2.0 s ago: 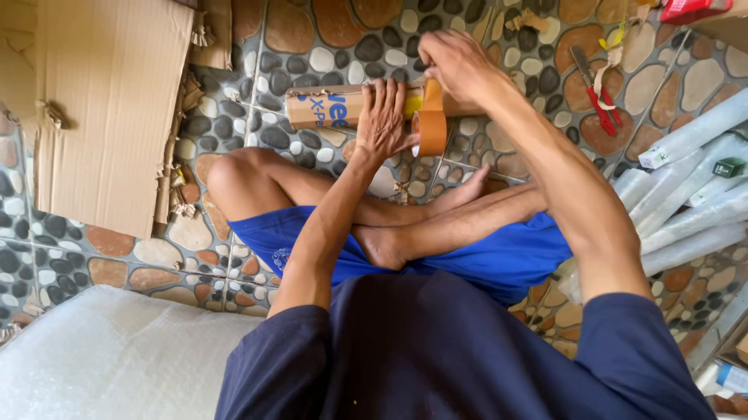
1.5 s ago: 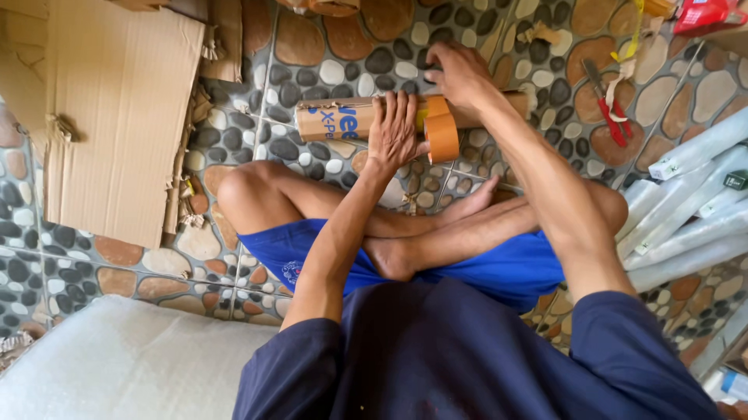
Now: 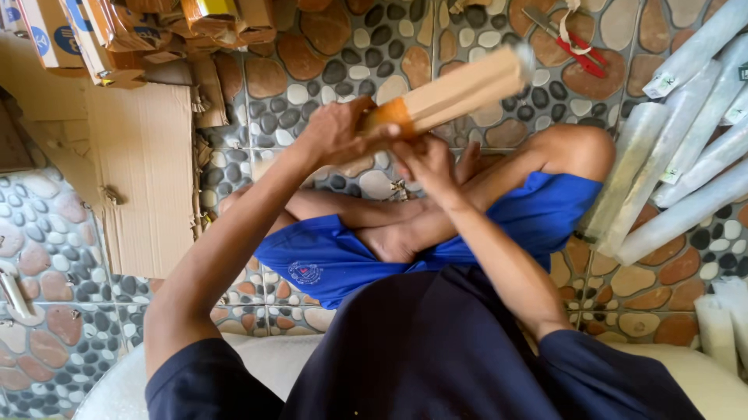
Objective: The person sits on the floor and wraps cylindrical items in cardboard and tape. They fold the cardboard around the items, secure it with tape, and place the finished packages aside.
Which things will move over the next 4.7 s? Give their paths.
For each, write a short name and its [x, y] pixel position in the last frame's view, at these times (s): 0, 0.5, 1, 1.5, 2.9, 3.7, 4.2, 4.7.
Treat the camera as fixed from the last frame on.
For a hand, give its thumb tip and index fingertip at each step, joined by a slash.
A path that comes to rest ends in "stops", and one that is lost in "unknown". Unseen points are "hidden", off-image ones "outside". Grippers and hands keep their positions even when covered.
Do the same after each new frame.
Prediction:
cardboard-wrapped tube with blue print: [392, 120] [337, 138] [340, 130] [327, 95] [350, 105] [275, 144] [298, 139] [338, 147]
thin orange tape roll: [407, 157] [380, 159] [451, 112] [491, 118] [491, 136] [378, 171] [400, 142] [452, 129]
left hand: [395, 133]/[371, 116] [358, 135]/[345, 117] [371, 123]/[355, 115] [429, 114]/[401, 42] [403, 127]/[379, 51] [161, 129]/[142, 117] [307, 145]/[299, 114] [427, 151]/[426, 111]
right hand: [393, 146]/[397, 153] [381, 176]/[390, 166] [427, 120]/[458, 117] [480, 118]/[484, 118] [463, 109]/[522, 119] [377, 166]/[398, 160] [371, 147]/[409, 145] [430, 130]/[454, 124]

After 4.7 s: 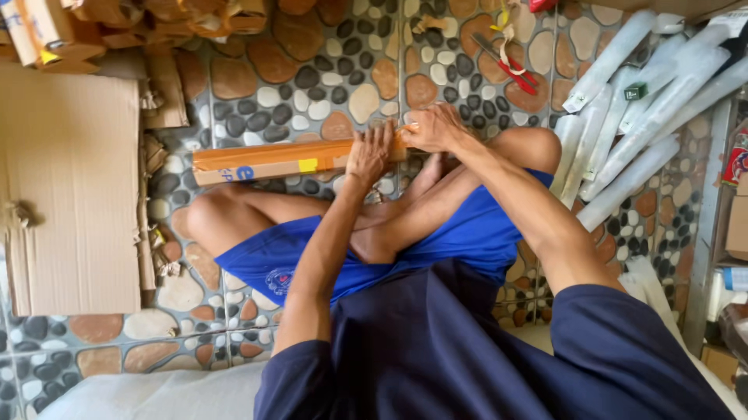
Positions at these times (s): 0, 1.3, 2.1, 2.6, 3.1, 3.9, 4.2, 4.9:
cardboard-wrapped tube with blue print: [302, 159] [246, 180] outside outside outside hidden hidden hidden
thin orange tape roll: [423, 131] hidden [387, 174] [387, 174] [437, 153] [527, 95] stops
red-handled scissors: [510, 66] [407, 162] [418, 79] stops
cardboard sheet with blue S and green sticker: [72, 192] [72, 192] [72, 192] [77, 205] [162, 201] [323, 123] [332, 116] [332, 138]
plain cardboard sheet: hidden hidden hidden hidden [99, 287] hidden hidden [332, 80]
left hand: [390, 161]/[389, 123] [357, 171]/[369, 144] [153, 90]/[91, 70] [128, 217]/[71, 181] [181, 214]/[172, 185] [327, 176]/[327, 143] [334, 177]/[329, 135] [311, 172]/[312, 168]
right hand: [399, 134]/[419, 130] [419, 166]/[424, 152] [250, 107]/[296, 45] outside [411, 144]/[431, 129] [439, 77]/[444, 64] [422, 106]/[433, 99] [387, 164]/[374, 154]

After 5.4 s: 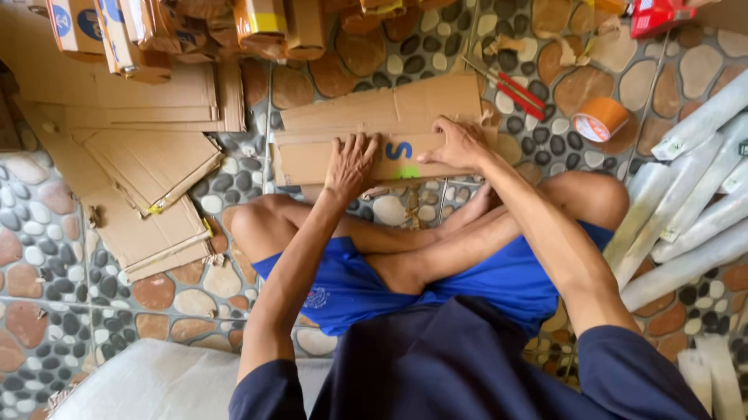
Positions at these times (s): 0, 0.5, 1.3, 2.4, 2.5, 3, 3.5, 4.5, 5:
cardboard sheet with blue S and green sticker: [380, 155] [377, 147] [392, 137] [405, 140] [405, 143] [380, 151] [370, 152] [380, 136] [385, 127]
short bubble-wrapped tube: [637, 210] [637, 210] [637, 210] [637, 210] [651, 204] [512, 100] [377, 151] hidden hidden
long bubble-wrapped tube: [670, 208] [670, 208] [670, 208] [670, 208] [686, 174] [503, 69] [511, 60] stops
left hand: [377, 184]/[376, 130] [367, 168]/[365, 166] [331, 165]/[325, 159] [351, 184]/[341, 144] [362, 184]/[353, 145] [380, 182]/[373, 162] [388, 177]/[377, 170] [389, 152]/[377, 129] [393, 153]/[377, 126]
right hand: [420, 153]/[432, 124] [440, 162]/[441, 159] [459, 164]/[470, 159] [626, 228]/[645, 228] [618, 217]/[655, 221] [527, 134]/[538, 93] [387, 155]/[385, 136] [393, 154]/[396, 122] [393, 155]/[397, 104]

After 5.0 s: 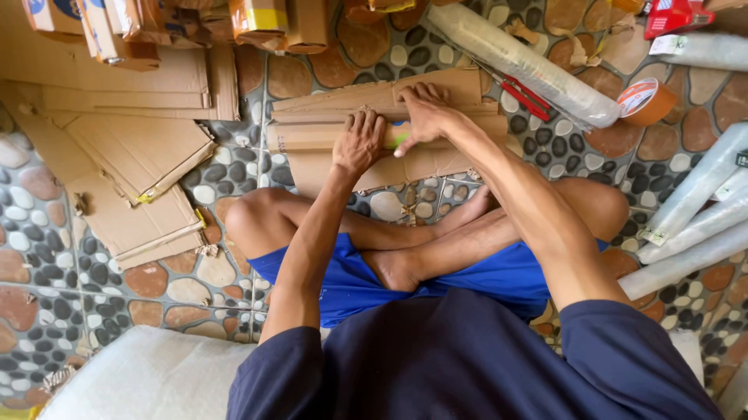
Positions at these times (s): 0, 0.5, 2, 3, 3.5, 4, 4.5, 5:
thin orange tape roll: [645, 102] [645, 102] [645, 102] [642, 109] [618, 107] [397, 179] [394, 188] [398, 181]
cardboard sheet with blue S and green sticker: [388, 131] [389, 136] [341, 43] [406, 132] [370, 144] [377, 139] stops
left hand: [393, 153]/[379, 125] [392, 147]/[378, 130] [375, 93]/[388, 100] [412, 150]/[390, 128] [380, 163]/[362, 136] [375, 161]/[366, 132] [377, 153]/[371, 132] [384, 161]/[371, 129]
right hand: [394, 158]/[400, 103] [393, 155]/[400, 122] [391, 210]/[423, 182] [654, 96]/[666, 101] [604, 131]/[606, 133] [403, 197]/[410, 195] [400, 196]/[397, 169] [397, 198]/[389, 171]

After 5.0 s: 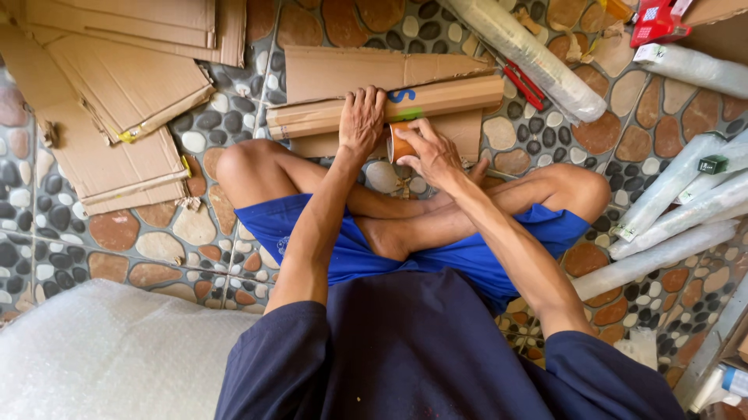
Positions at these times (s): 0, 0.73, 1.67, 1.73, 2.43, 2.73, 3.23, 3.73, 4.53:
thin orange tape roll: [403, 142] [568, 140] [577, 142] stops
cardboard sheet with blue S and green sticker: [386, 106] [384, 105] [387, 100] [387, 100] [380, 115] [386, 114] [386, 130] [393, 131] [398, 132]
plastic-wrapped stack of orange tape rolls: hidden hidden hidden hidden [446, 104] [435, 111] [442, 125] [457, 133] [455, 96]
full orange tape roll: hidden hidden hidden hidden [488, 115] [472, 136] [481, 147] [491, 161] [496, 96]
left hand: [386, 131]/[378, 94] [399, 130]/[378, 92] [406, 119]/[379, 90] [409, 118]/[378, 93] [391, 130]/[383, 85] [404, 129]/[384, 103] [412, 127]/[390, 116] [427, 133]/[404, 123] [429, 120]/[404, 116]
right hand: [400, 161]/[395, 131] [570, 97]/[586, 83] unknown

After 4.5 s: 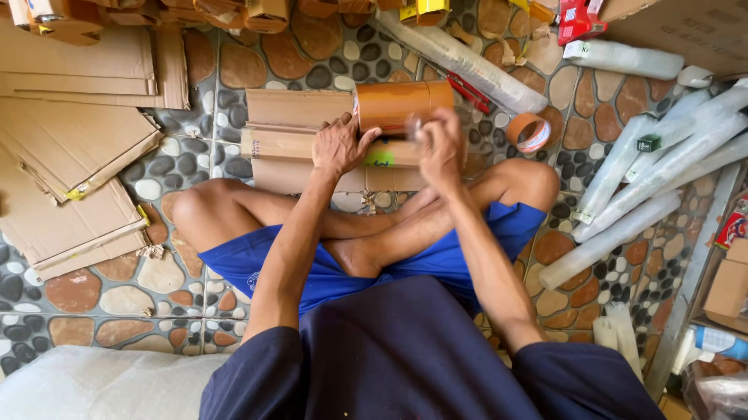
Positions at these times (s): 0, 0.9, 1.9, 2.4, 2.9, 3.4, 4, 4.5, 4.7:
cardboard sheet with blue S and green sticker: [353, 148] [353, 148] [357, 149] [342, 132] stops
plastic-wrapped stack of orange tape rolls: [403, 107] [385, 104] [575, 43] [567, 106] stops
full orange tape roll: [441, 103] [483, 113] [490, 136] [490, 136] [395, 161] [388, 165] [396, 215] [408, 169] [391, 171]
left hand: [381, 134]/[357, 133] [370, 117]/[351, 125] [376, 173]/[368, 120] [361, 152]/[345, 125] [372, 152]/[347, 117] [375, 156]/[348, 116] [361, 153]/[349, 117] [363, 163]/[348, 115] [375, 167]/[348, 115]
right hand: [421, 132]/[423, 136] [509, 102]/[494, 112] [584, 38]/[594, 48] [472, 161]/[483, 144] [401, 175]/[400, 167] [393, 168]/[383, 136] [413, 221]/[411, 223] [428, 162]/[431, 161] [402, 164]/[407, 161]

